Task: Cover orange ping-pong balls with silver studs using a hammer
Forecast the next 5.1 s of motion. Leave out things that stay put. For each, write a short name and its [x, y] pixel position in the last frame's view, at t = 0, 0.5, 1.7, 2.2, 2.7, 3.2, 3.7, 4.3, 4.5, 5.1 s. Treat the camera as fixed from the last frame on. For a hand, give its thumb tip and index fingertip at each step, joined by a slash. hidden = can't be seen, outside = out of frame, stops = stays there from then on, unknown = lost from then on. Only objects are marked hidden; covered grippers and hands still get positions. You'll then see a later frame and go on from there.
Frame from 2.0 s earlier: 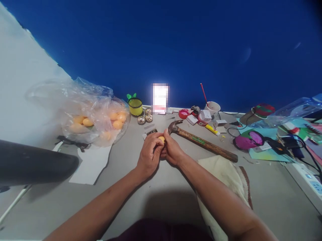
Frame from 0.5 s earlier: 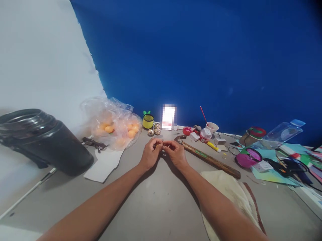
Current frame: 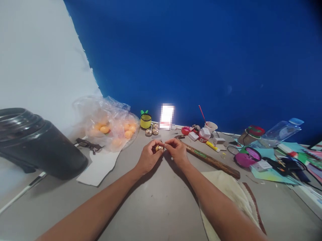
orange ping-pong ball with silver studs: [159, 148] [158, 152] [154, 155] [155, 156] stops
left hand: [163, 150]/[163, 147] [163, 153]/[162, 147] [160, 157]/[160, 153] [156, 161]/[158, 154] [156, 161]/[156, 157] [154, 162]/[157, 158] [158, 158]/[160, 156] [158, 160]/[157, 157] stops
right hand: [164, 144]/[165, 145] [167, 145]/[168, 144] [158, 155]/[160, 155] [156, 158]/[159, 156] [155, 158]/[158, 159] [156, 157]/[160, 158] [157, 156]/[161, 156] stops

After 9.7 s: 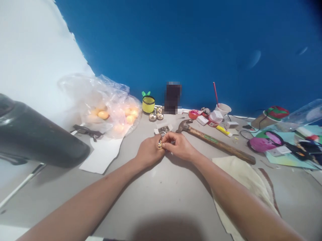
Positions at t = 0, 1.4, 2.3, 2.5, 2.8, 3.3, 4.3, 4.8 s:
orange ping-pong ball with silver studs: [160, 144] [161, 145] [153, 136] stops
claw hammer with wooden handle: [214, 142] [214, 142] [214, 143] [214, 143] [213, 143] [199, 134] [201, 133] [197, 132]
left hand: [164, 146]/[161, 146] [166, 149]/[164, 146] [155, 131]/[157, 135] [154, 129]/[156, 134] [162, 140]/[157, 132] [164, 139]/[162, 133] [162, 140]/[162, 134] [161, 142]/[161, 134]
right hand: [164, 146]/[164, 146] [162, 137]/[168, 142] [184, 126]/[185, 126] [187, 130]/[188, 127] [186, 132]/[189, 130] [174, 125]/[175, 118] [172, 127]/[173, 125] [171, 128]/[173, 127]

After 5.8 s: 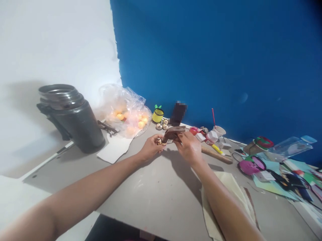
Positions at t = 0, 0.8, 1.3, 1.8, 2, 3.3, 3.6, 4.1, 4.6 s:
claw hammer with wooden handle: [197, 145] [197, 143] [202, 146] [198, 150] [199, 149] [207, 154] stops
left hand: [168, 146]/[165, 139] [169, 145]/[165, 144] [168, 148]/[166, 143] [165, 150]/[166, 145] [167, 149]/[166, 143] [161, 139]/[160, 140] [164, 139]/[165, 141] [168, 140]/[167, 141] [167, 135]/[169, 137]
right hand: [177, 137]/[178, 136] [177, 136]/[178, 135] [179, 137]/[180, 134] [178, 139]/[178, 137] [181, 138]/[183, 135] [185, 138]/[185, 139] stops

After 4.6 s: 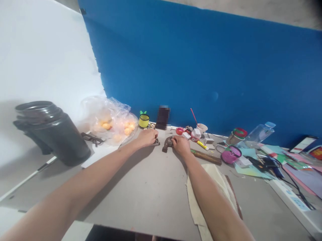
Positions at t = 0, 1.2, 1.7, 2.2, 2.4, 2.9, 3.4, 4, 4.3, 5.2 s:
left hand: [153, 139]/[155, 140] [153, 149]/[147, 148] [152, 149]/[149, 149] [155, 153]/[153, 146] [154, 153]/[152, 147] [156, 154]/[154, 147] [155, 155]/[152, 149] [157, 154]/[153, 150] stops
right hand: [173, 140]/[173, 142] [152, 149]/[150, 149] [153, 148]/[153, 149] [155, 146]/[156, 146] [154, 148]/[155, 148] [154, 148]/[155, 148] [153, 151]/[154, 151] stops

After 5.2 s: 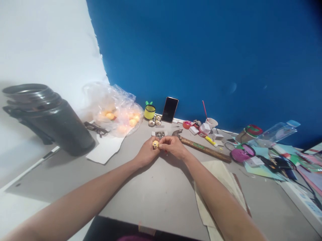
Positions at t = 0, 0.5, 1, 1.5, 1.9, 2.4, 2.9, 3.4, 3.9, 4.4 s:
left hand: [163, 147]/[159, 145] [159, 148]/[159, 145] [159, 147]/[158, 145] [159, 148]/[159, 143] [161, 148]/[159, 144] [161, 148]/[159, 146] [161, 150]/[160, 145] [160, 146]/[161, 143] [160, 140]/[161, 142] [163, 145]/[161, 140]
right hand: [159, 147]/[160, 147] [159, 146]/[160, 147] [159, 145]/[160, 146] [166, 135]/[167, 137] [161, 143]/[163, 144] [160, 146]/[161, 147] [168, 134]/[169, 135] [163, 139]/[166, 140] stops

